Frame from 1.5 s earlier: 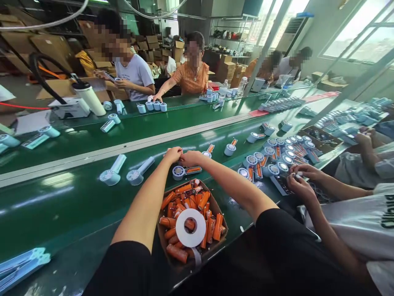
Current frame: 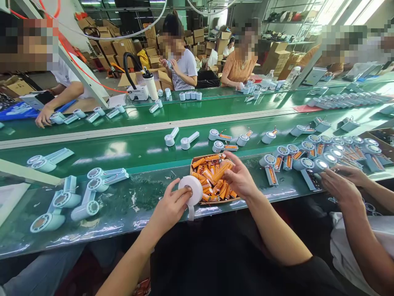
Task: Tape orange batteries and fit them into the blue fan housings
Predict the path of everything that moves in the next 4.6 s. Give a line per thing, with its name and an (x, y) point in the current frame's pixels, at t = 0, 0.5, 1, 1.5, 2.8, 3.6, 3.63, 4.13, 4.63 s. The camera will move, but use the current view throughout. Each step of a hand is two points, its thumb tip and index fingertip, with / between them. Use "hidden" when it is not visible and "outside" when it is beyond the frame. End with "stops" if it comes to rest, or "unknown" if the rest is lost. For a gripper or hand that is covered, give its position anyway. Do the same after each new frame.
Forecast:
white tape roll: (190, 190) (198, 198) (200, 193) (218, 187) (218, 187) (218, 187) (218, 187) (218, 187) (213, 183)
blue fan housing: (189, 141) (189, 141) (189, 141) (189, 141) (213, 137) (219, 137) (218, 137) (230, 128) (234, 130)
orange battery: (222, 171) (210, 184) (216, 175) (239, 158) (225, 135) (214, 144) (214, 143) hidden hidden
left hand: (183, 200)/(193, 195) (187, 203)/(197, 200) (193, 200)/(205, 194) (210, 157)/(210, 156) (209, 147)/(208, 145) (215, 142)/(213, 140) (215, 142)/(213, 140) (219, 142)/(220, 140) (207, 196)/(216, 187)
right hand: (222, 171)/(220, 159) (206, 182)/(210, 185) (212, 179)/(208, 175) (239, 157)/(242, 146) (219, 137)/(220, 132) (213, 150)/(212, 144) stops

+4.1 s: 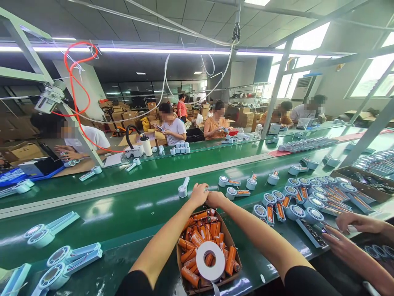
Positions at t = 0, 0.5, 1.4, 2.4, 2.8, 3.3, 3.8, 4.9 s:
white tape roll: (210, 261) (205, 255) (168, 251) (183, 251) (190, 256) (196, 272) (210, 262) (205, 249)
blue fan housing: (211, 188) (217, 189) (231, 191) stops
orange battery: hidden hidden hidden (213, 236) (208, 247) (207, 247) (281, 209) (262, 222)
left hand: (209, 196)/(211, 193) (200, 278)/(210, 261) (173, 266)/(174, 250) (173, 267)/(187, 257) (183, 269)/(196, 262) (187, 276)/(200, 275) (209, 286)/(217, 278) unknown

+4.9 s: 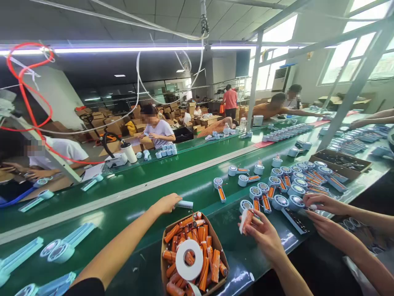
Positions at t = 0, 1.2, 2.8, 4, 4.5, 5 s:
white tape roll: (189, 259) (189, 259) (189, 259) (151, 265) (138, 279) (159, 284)
blue fan housing: hidden (194, 205) (197, 201) (212, 199) stops
orange battery: (246, 220) (196, 207) (199, 200) (170, 238) stops
orange battery: hidden hidden hidden hidden (189, 253) (191, 237)
right hand: (246, 225)/(248, 210) (200, 212)/(201, 199) (201, 205)/(199, 202) outside (183, 265)/(181, 254) (190, 238)/(189, 221)

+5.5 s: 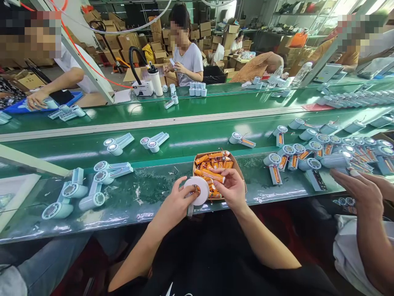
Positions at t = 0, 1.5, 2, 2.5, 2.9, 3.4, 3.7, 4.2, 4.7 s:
white tape roll: (196, 190) (211, 175) (218, 174) (222, 188) (210, 174) stops
blue fan housing: (158, 142) (158, 142) (158, 142) (158, 142) (158, 142) (190, 141) (188, 140) (188, 143) (200, 137)
orange battery: (213, 175) (242, 160) (255, 154) (241, 165) (243, 152) (220, 131) (195, 136) (193, 143) (200, 142)
left hand: (186, 197)/(200, 194) (206, 184)/(216, 178) (213, 187)/(221, 181) (217, 201)/(224, 203) (194, 151)/(195, 148) (184, 151)/(187, 152) (186, 143)/(188, 144) (190, 141)/(192, 142) (204, 154)/(206, 147)
right hand: (214, 181)/(222, 177) (237, 163)/(248, 156) (247, 159)/(262, 150) (240, 158)/(256, 153) (238, 159)/(251, 148) (216, 143)/(220, 130) (195, 141)/(192, 136) (195, 149)/(193, 147) (204, 144)/(204, 142)

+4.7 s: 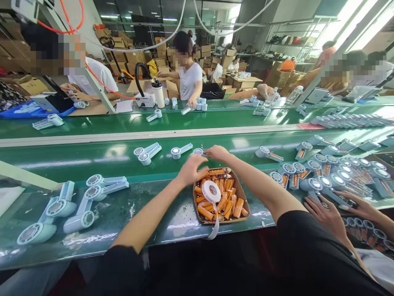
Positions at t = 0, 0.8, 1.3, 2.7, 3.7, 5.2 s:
white tape roll: (211, 192) (182, 187) (195, 206) (202, 218) (214, 191) (214, 191)
blue fan housing: (202, 153) (259, 156) stops
blue fan housing: (180, 150) (180, 150) (180, 150) (180, 150) (207, 148) (213, 153)
orange battery: (211, 155) (254, 149) stops
orange battery: hidden hidden (240, 185) (224, 207) (249, 158) (216, 153)
left hand: (204, 168)/(207, 162) (175, 200)/(184, 189) (184, 216)/(198, 212) (195, 229)/(203, 223) (206, 156)/(205, 153) (212, 150)/(214, 151)
right hand: (204, 157)/(204, 156) (212, 211)/(208, 204) (238, 174)/(234, 163) (222, 192)/(221, 182) (238, 166)/(243, 158) (216, 158)/(214, 155)

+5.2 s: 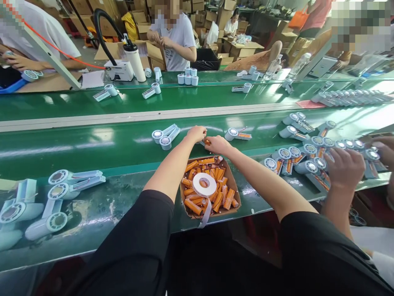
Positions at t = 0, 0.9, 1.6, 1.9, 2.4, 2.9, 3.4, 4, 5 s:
white tape roll: (204, 184) (205, 182) (174, 190) (181, 199) (187, 205) (191, 220) (201, 222) (212, 200) (212, 200)
blue fan housing: (204, 141) (212, 139) (224, 170) stops
blue fan housing: (169, 138) (169, 138) (169, 138) (169, 138) (169, 138) (169, 138) (169, 138) (169, 138) (216, 143)
orange battery: (207, 141) (218, 145) (232, 178) stops
orange battery: hidden hidden hidden (211, 194) (221, 195) (204, 205) (218, 196) (247, 181) (220, 139)
left hand: (205, 135)/(206, 137) (198, 197)/(206, 192) (170, 201)/(178, 195) (171, 209)/(183, 204) (177, 214)/(190, 209) (183, 222)/(191, 226) (198, 232)/(205, 226) (207, 147)/(205, 141) (209, 140)/(206, 140)
right hand: (208, 145)/(206, 141) (215, 143)/(210, 140) (203, 224)/(197, 222) (216, 191)/(211, 191) (222, 192)/(215, 192) (203, 207)/(198, 202) (220, 194)/(218, 183) (249, 186)/(254, 188) (219, 142)/(215, 139)

